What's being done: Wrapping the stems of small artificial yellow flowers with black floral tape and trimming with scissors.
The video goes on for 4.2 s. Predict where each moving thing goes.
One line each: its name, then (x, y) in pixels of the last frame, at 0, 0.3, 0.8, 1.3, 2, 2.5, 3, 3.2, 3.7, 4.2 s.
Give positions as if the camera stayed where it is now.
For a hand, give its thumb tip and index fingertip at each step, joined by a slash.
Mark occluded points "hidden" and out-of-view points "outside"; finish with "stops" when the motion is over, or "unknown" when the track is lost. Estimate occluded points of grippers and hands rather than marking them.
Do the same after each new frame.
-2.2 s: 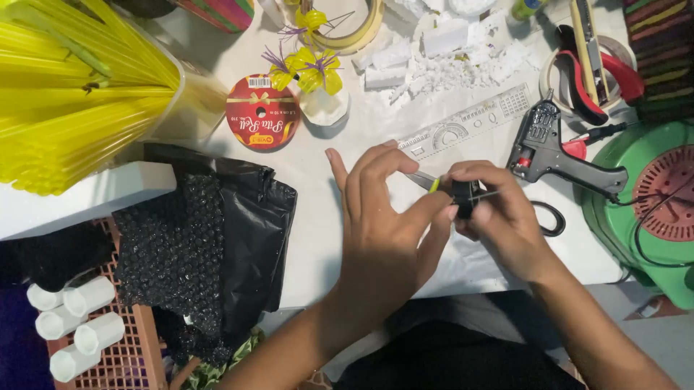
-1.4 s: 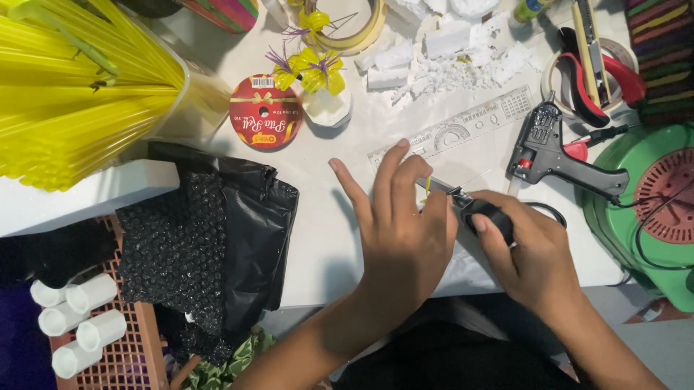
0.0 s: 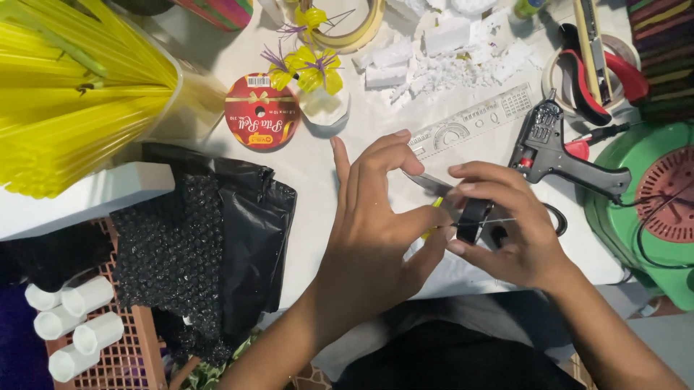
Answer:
roll of black tape: (473, 220) (490, 220) (493, 218) (498, 218) (498, 220) (503, 215) (496, 220) (500, 207) (496, 175) (484, 171)
small yellow artificial flower with purple stamens: (434, 214) (438, 194) (434, 214) (443, 223) (442, 200) hidden hidden hidden (453, 211) hidden
left hand: (447, 220)/(441, 231) (447, 205)/(445, 211) (450, 215)/(450, 208) (464, 209)/(460, 208) (469, 199)/(481, 195) (466, 192)/(478, 181) (448, 206)/(452, 199) (452, 207)/(459, 199) (461, 206)/(463, 195) (453, 193)/(468, 205)
right hand: (447, 239)/(464, 189) (479, 247)/(468, 192) (487, 221)/(467, 196) (502, 226)/(473, 195) (506, 228)/(500, 181) (485, 227)/(492, 192) (486, 243)/(471, 192) (495, 243)/(476, 176) (485, 216)/(475, 146) (479, 175)/(460, 137)

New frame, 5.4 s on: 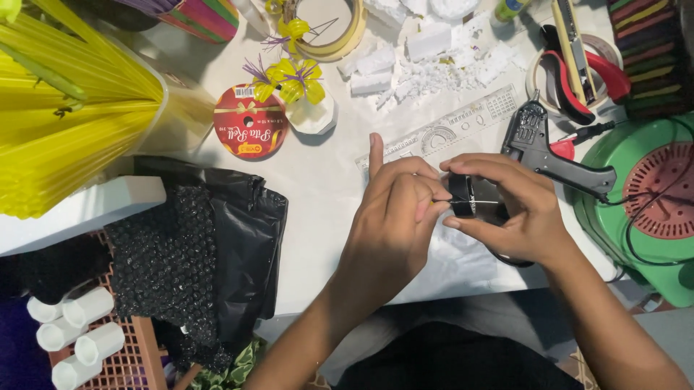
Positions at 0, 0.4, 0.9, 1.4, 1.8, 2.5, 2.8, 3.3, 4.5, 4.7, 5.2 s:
roll of black tape: (462, 195) (452, 202) (463, 212) (481, 203) (482, 181) (453, 201) (458, 213) (468, 204) (476, 219) (476, 221) (485, 222)
small yellow artificial flower with purple stamens: hidden (414, 199) hidden hidden hidden hidden (413, 208) (421, 199) (424, 230) (421, 225) (425, 218)
left hand: (439, 198)/(427, 221) (428, 193)/(407, 210) (419, 186)/(424, 214) (437, 201)/(444, 229) (439, 199)/(444, 231) (427, 206)/(430, 223) (432, 208)/(434, 195) (466, 235)/(454, 193) (450, 229)/(452, 214) (445, 220)/(448, 216) (445, 207)/(446, 212)
right hand: (446, 221)/(456, 168) (436, 230)/(445, 176) (457, 233)/(475, 182) (464, 240)/(464, 177) (472, 190)/(458, 183) (488, 183)/(451, 158) (450, 219)/(439, 191) (463, 193)/(448, 193) (458, 237)/(453, 192) (457, 241)/(452, 196) (480, 233)/(495, 188)

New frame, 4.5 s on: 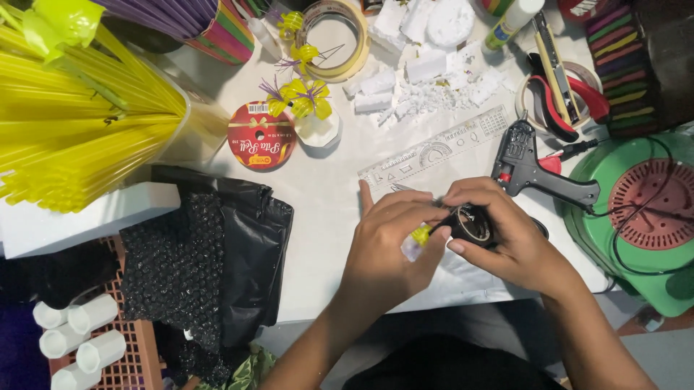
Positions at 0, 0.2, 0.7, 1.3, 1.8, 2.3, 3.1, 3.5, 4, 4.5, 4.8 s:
roll of black tape: (470, 225) (470, 228) (479, 229) (486, 239) (484, 240) (483, 241) (441, 203) (440, 195) (423, 199) (411, 218) (412, 219)
small yellow artificial flower with purple stamens: (421, 234) (418, 230) (422, 224) (428, 251) (429, 245) hidden hidden hidden (392, 236) (386, 259) (387, 262)
left hand: (445, 232)/(447, 220) (441, 225)/(444, 222) (440, 213)/(442, 218) (447, 228)/(450, 230) (439, 237)/(446, 236) (436, 229)/(440, 233) (416, 214)/(419, 223) (404, 213)/(412, 234) (409, 234)/(407, 220) (405, 244)/(402, 242) (405, 249)/(396, 259)
right hand: (453, 242)/(449, 200) (452, 246)/(447, 204) (475, 240)/(488, 198) (483, 252)/(493, 223) (493, 241)/(475, 226) (473, 250)/(465, 217) (444, 217)/(413, 187) (443, 196)/(418, 181) (424, 205)/(404, 183) (406, 218)/(397, 196) (405, 223)/(399, 195)

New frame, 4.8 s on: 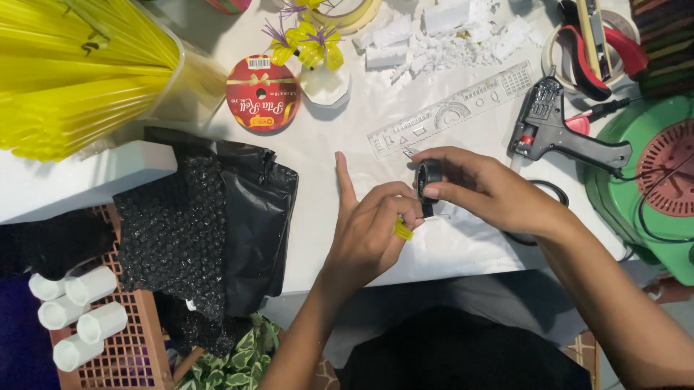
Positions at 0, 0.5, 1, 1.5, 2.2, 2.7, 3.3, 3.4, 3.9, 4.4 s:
roll of black tape: (428, 184) (431, 190) (436, 203) (440, 202) (427, 213) (427, 204) (435, 228) (437, 221) (438, 213) (442, 212)
small yellow artificial flower with purple stamens: (402, 229) (389, 209) (393, 213) (394, 215) (388, 220) (385, 220) (388, 218) (387, 221) (396, 229) (396, 229)
black-handled scissors: (485, 188) (485, 188) (485, 188) (485, 188) (485, 188) (490, 193) (522, 216) (528, 232) (508, 288) (483, 282)
left hand: (422, 216)/(412, 226) (386, 231)/(372, 234) (410, 217)/(420, 223) (410, 222)/(421, 217) (403, 229)/(414, 231) (401, 229)/(407, 218) (406, 228)/(412, 216) (408, 229)/(411, 214) (415, 237)/(423, 229) (416, 235)/(425, 229)
right hand: (422, 188)/(414, 160) (431, 202)/(422, 168) (440, 213)/(432, 184) (442, 204)/(437, 180) (435, 213)/(433, 190) (519, 231)/(545, 194) (546, 265)/(538, 241) (518, 287)/(519, 264) (502, 348)/(496, 332) (497, 328)/(483, 323)

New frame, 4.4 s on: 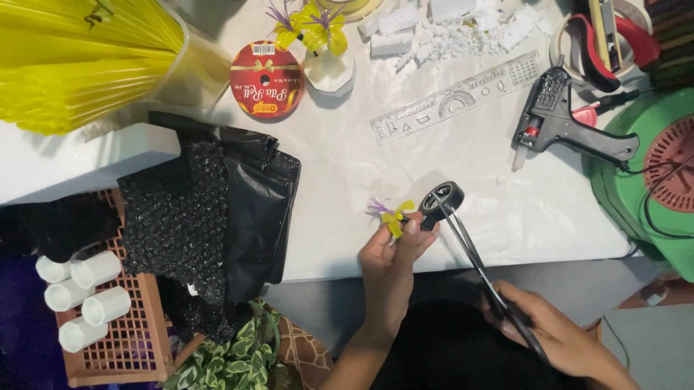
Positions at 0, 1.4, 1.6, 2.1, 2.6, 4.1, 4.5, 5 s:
roll of black tape: (441, 200) (453, 201) (458, 204) (463, 207) (463, 208) (454, 196) stops
small yellow artificial flower with purple stamens: (395, 217) (415, 213) (421, 215) (427, 216) (425, 214) (408, 202) (420, 217) (438, 230)
black-handled scissors: (481, 273) (482, 275) (478, 268) (470, 259) (468, 257) (493, 157) stops
left hand: (414, 222)/(424, 218) (429, 226)/(428, 215) (433, 228)/(430, 213) (440, 231)/(441, 215) (437, 228)/(438, 214) (430, 207)/(427, 200) (441, 216)/(435, 207) (433, 221)/(447, 212)
right hand: (494, 318)/(480, 315) (508, 317)/(492, 325) (502, 304)/(486, 320) (494, 295)/(482, 312) (491, 294)/(481, 313) (515, 199)/(541, 175) (473, 227)/(474, 216) (467, 228)/(477, 220)

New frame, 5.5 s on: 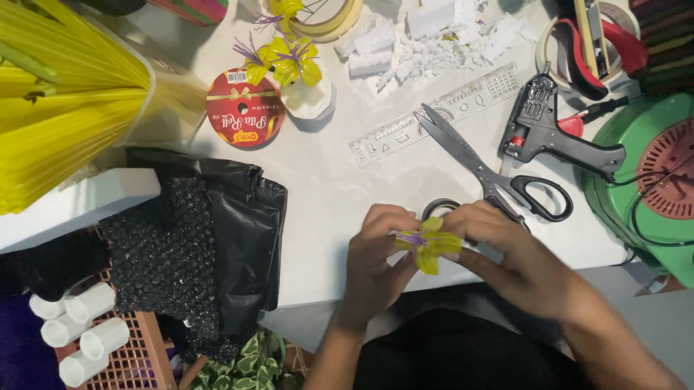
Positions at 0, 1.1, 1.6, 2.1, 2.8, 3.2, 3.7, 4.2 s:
small yellow artificial flower with purple stamens: (428, 244) (423, 233) (430, 246) (412, 222) (434, 205) (429, 217) (414, 222) (419, 219)
left hand: (429, 248)/(428, 245) (440, 238)/(430, 243) (435, 252)/(423, 255) (429, 227)/(424, 224) (433, 262)/(433, 222) (433, 256)/(430, 235) (420, 230)/(420, 227) (427, 226)/(426, 220)
right hand: (450, 256)/(435, 251) (455, 239)/(452, 234) (460, 244)/(451, 265) (442, 243)/(443, 232) (451, 242)/(441, 258) (443, 253)/(430, 261) (426, 244)/(453, 219) (443, 234)/(436, 226)

